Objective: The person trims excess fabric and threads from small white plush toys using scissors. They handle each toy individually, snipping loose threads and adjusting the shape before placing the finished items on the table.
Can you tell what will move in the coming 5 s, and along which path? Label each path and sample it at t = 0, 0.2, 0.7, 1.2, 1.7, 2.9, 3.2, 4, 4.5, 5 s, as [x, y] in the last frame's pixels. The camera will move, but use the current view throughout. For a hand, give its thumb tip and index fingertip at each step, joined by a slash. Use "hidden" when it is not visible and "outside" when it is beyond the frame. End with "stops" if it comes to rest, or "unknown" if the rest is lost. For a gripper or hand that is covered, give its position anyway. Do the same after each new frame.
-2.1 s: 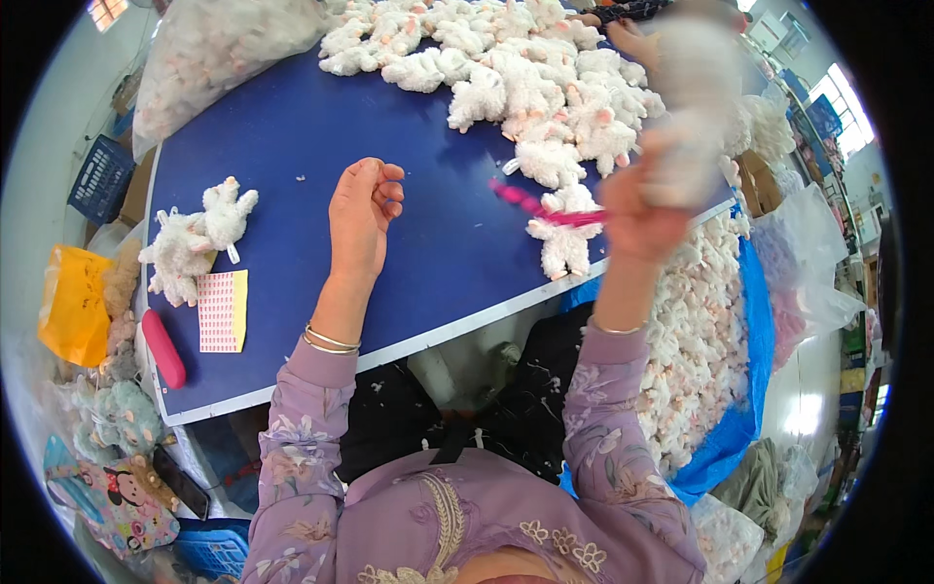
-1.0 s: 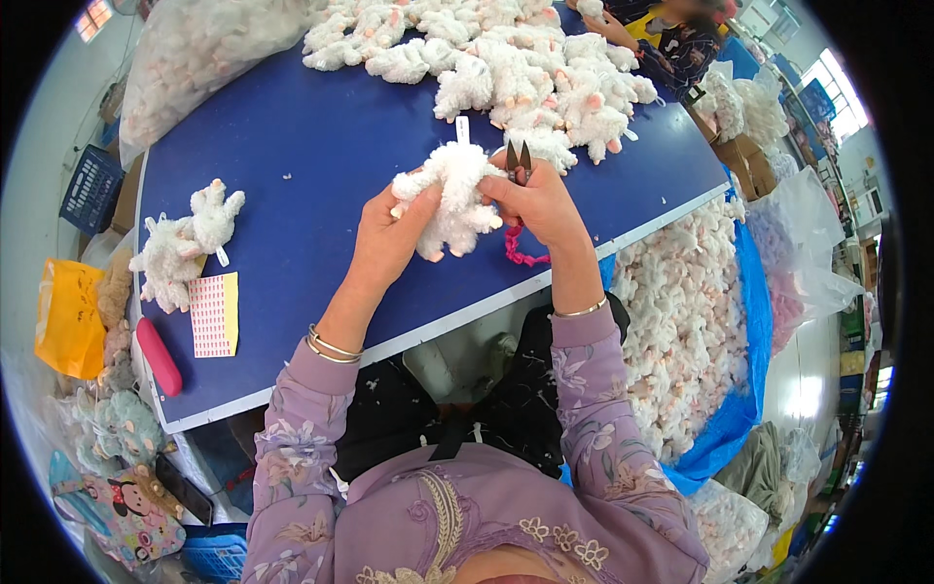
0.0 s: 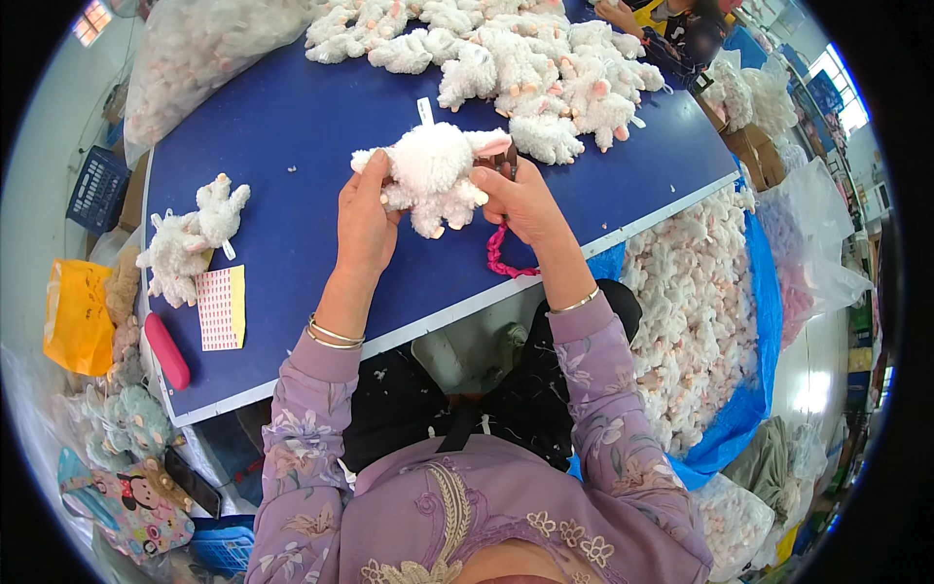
thread snips with pink cord: [504, 165] [505, 165] [494, 250] [518, 159] [507, 161] [554, 145] [523, 155] [532, 164] [514, 171] [528, 175]
white plush lamb: [435, 174] [444, 181] [449, 197] [467, 172] [434, 172] [440, 160] [448, 160] [458, 165] [450, 167] [416, 168]
left hand: [374, 153]/[401, 155] [392, 159]/[416, 165] [382, 161]/[413, 167] [455, 190]/[461, 174] [449, 190]/[447, 173] [440, 192]/[454, 170] [440, 191]/[461, 183] [452, 195]/[465, 207] [446, 184]/[456, 191] [424, 167]/[434, 168]
right hand: [473, 170]/[471, 168] [470, 169]/[469, 170] [477, 159]/[466, 164] [495, 150]/[480, 151] [480, 162]/[475, 165] [521, 139]/[499, 163] [496, 150]/[492, 145] [492, 172]/[491, 171] [483, 180]/[481, 187] [528, 150]/[506, 181]

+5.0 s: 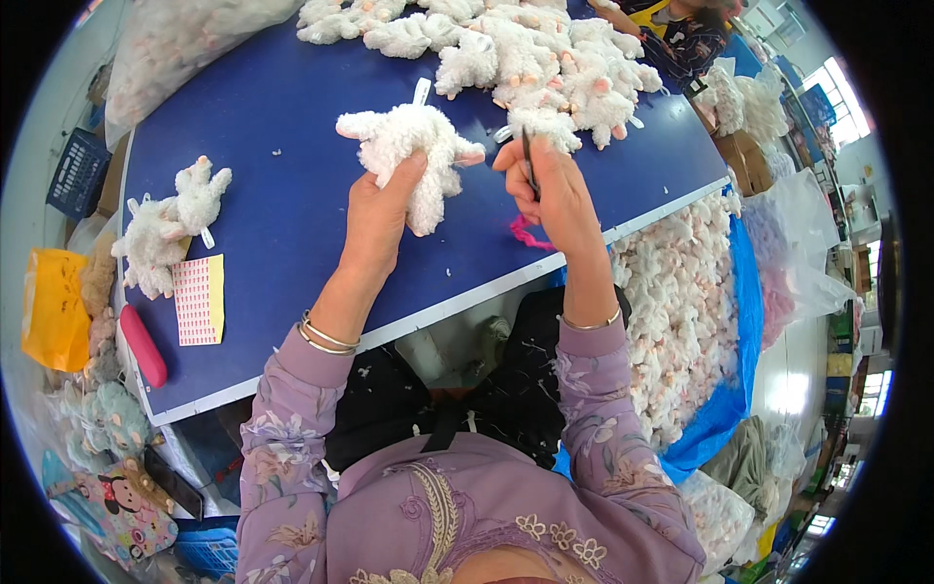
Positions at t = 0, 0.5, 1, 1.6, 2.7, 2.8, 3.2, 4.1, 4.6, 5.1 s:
thread snips with pink cord: [530, 168] [473, 189] [470, 186] [557, 143] [503, 179] [482, 191] [535, 149] [539, 167] [578, 157] [738, 189]
white plush lamb: [412, 155] [419, 156] [423, 157] [440, 159] [442, 168] [443, 168] [446, 171] [444, 169] [441, 167] [875, 224]
left hand: [421, 154]/[430, 156] [427, 155]/[435, 159] [432, 158]/[440, 161] [446, 169]/[450, 168] [461, 200]/[452, 195] [462, 201]/[453, 196] [456, 199]/[453, 190] [448, 186]/[455, 179] [441, 184]/[452, 175] [453, 190]/[459, 210]
right hand: [533, 143]/[506, 173] [458, 195]/[476, 203] [454, 192]/[472, 200] [531, 144]/[521, 159] [472, 182]/[467, 161] [464, 189]/[460, 173] [511, 146]/[505, 171] [506, 167]/[511, 171] [555, 150]/[537, 166] [754, 173]/[725, 135]

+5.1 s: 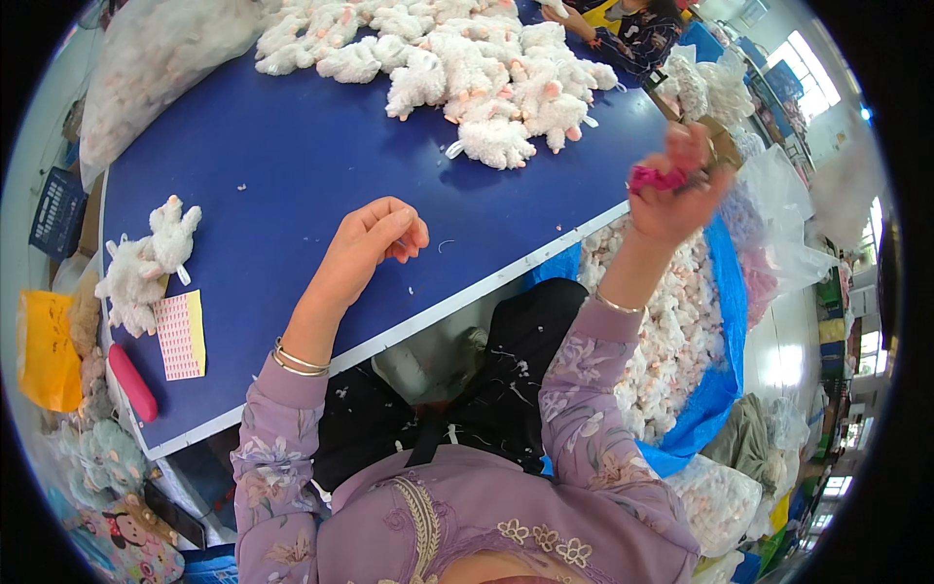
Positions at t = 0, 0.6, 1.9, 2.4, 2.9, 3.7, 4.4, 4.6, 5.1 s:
thread snips with pink cord: [692, 177] [509, 141] [442, 200] [424, 200] [422, 213] [413, 227] [421, 223] [435, 215] [470, 331]
white plush lamb: [495, 143] [468, 143] [378, 202] [358, 183] [361, 199] [374, 208] [377, 210] [378, 208] [358, 188]
left hand: [406, 211]/[415, 230] [408, 215]/[413, 230] [350, 177]/[352, 163] [350, 176]/[359, 163] [358, 177]/[365, 172] [369, 183]/[378, 183] [374, 186]/[386, 183] [371, 183]/[381, 181] [345, 171]/[358, 164]
right hand: [707, 158]/[673, 124] [492, 157]/[504, 154] [410, 214]/[436, 216] [396, 209]/[412, 221] [416, 223]/[426, 216] [411, 240]/[420, 230] [412, 235]/[415, 228] [403, 250]/[402, 218] [463, 348]/[464, 334]

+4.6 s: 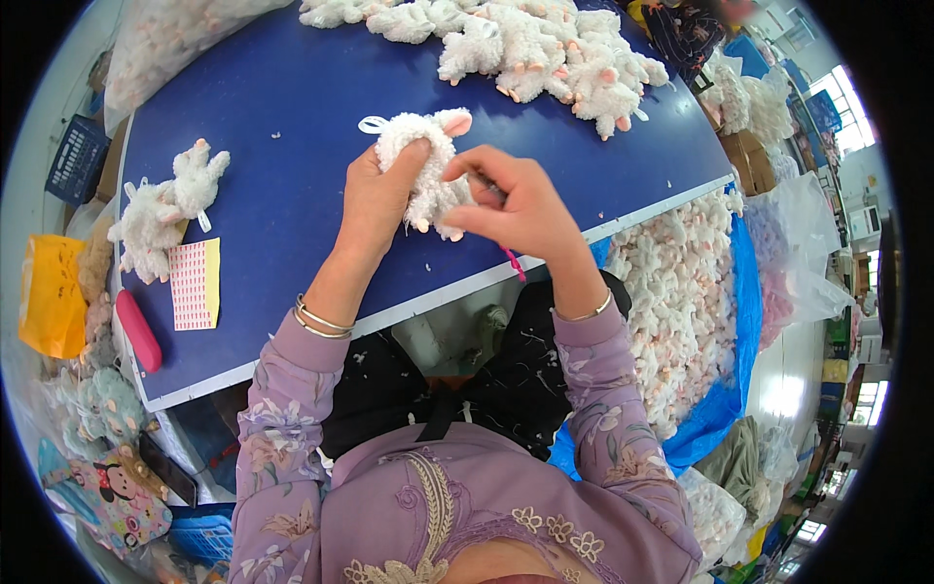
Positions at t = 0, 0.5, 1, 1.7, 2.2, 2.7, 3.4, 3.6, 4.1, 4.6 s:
thread snips with pink cord: [486, 182] [513, 308] [539, 142] [487, 182] [504, 171] [512, 169] [460, 192] [463, 189] [460, 186] [473, 190]
white plush lamb: [425, 168] [407, 145] [426, 154] [414, 153] [417, 157] [432, 164] [419, 161] stops
left hand: [421, 142]/[430, 142] [395, 126]/[408, 121] [386, 127]/[413, 119] [375, 127]/[408, 114] [381, 129]/[407, 120] [427, 147]/[429, 144] [410, 136]/[419, 134] stops
right hand: [449, 215]/[450, 181] [504, 325]/[504, 310] [508, 138]/[510, 154] [463, 186]/[466, 170] [468, 175]/[470, 182] [485, 175]/[484, 196] [452, 198]/[466, 204] [453, 193]/[466, 202] [448, 192]/[462, 199] [452, 202]/[461, 203]

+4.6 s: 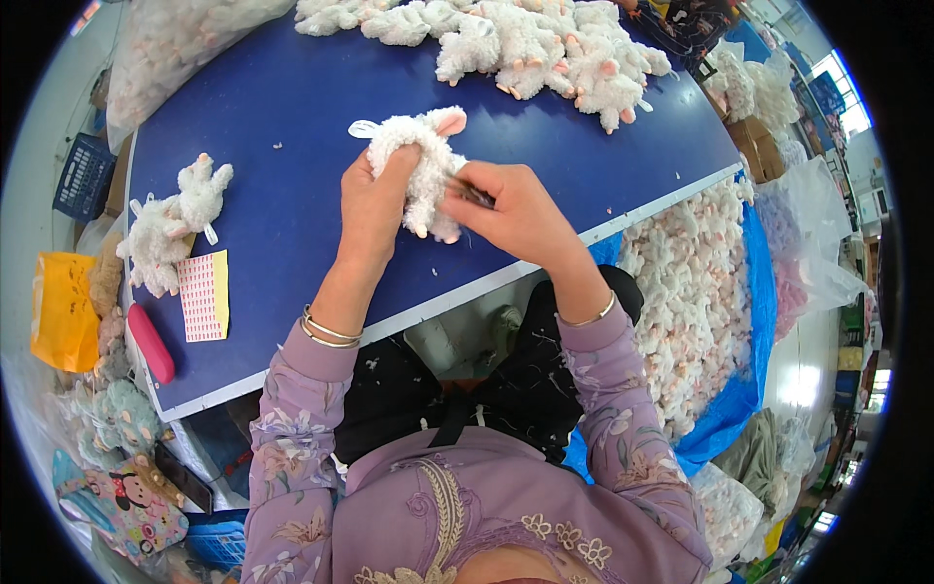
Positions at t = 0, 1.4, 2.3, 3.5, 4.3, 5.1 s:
thread snips with pink cord: [473, 191] [518, 242] [553, 133] [552, 136] [555, 137] [557, 144]
white plush lamb: [417, 168] [394, 144] [471, 166] [458, 154] [461, 144] [465, 155]
left hand: [408, 143]/[418, 140] [348, 127]/[375, 116] [451, 172]/[445, 159] [409, 139]/[423, 136] [435, 161]/[429, 145] [444, 174]/[435, 154]
right hand: [451, 205]/[461, 206] [494, 266]/[493, 260] [522, 127]/[519, 146] [534, 129]/[516, 141] [527, 134]/[517, 136] [511, 134]/[509, 138]

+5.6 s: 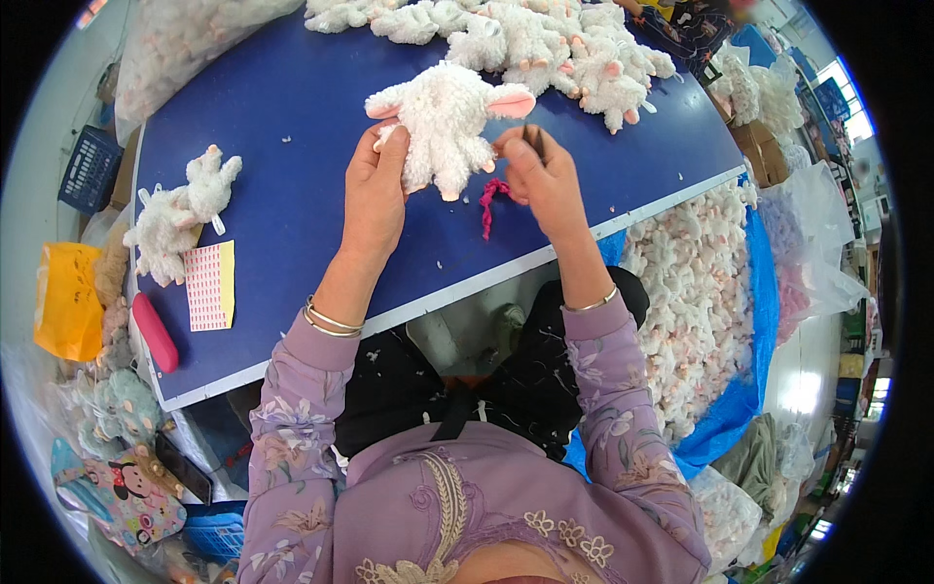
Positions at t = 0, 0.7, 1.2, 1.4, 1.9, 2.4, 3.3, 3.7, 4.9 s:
thread snips with pink cord: [534, 146] [549, 141] [522, 145] [615, 183] [480, 108] [484, 112] [527, 115] [535, 121] [516, 113]
white plush lamb: [444, 126] [462, 129] [473, 132] [651, 89] hidden hidden hidden hidden hidden
pile of white plush lambs: [505, 34] [505, 34] [505, 34] [505, 34] [505, 34] [493, 37] [522, 54] stops
clear plastic bag of plush toys: [190, 36] [190, 36] [190, 36] [190, 36] [190, 36] [190, 36] [190, 36] [181, 36] [238, 35]
left hand: [398, 128]/[414, 121] [426, 142]/[424, 120] [432, 146]/[434, 129] [438, 149]/[443, 138] [381, 26]/[380, 27] outside outside outside [253, 81]/[270, 73]
right hand: [507, 142]/[504, 155] [515, 142]/[512, 129] [497, 144]/[485, 146] [682, 131]/[641, 95] [459, 99]/[461, 114] [460, 114]/[464, 116] [508, 129]/[506, 139] [514, 130]/[509, 138] [498, 122]/[497, 134]

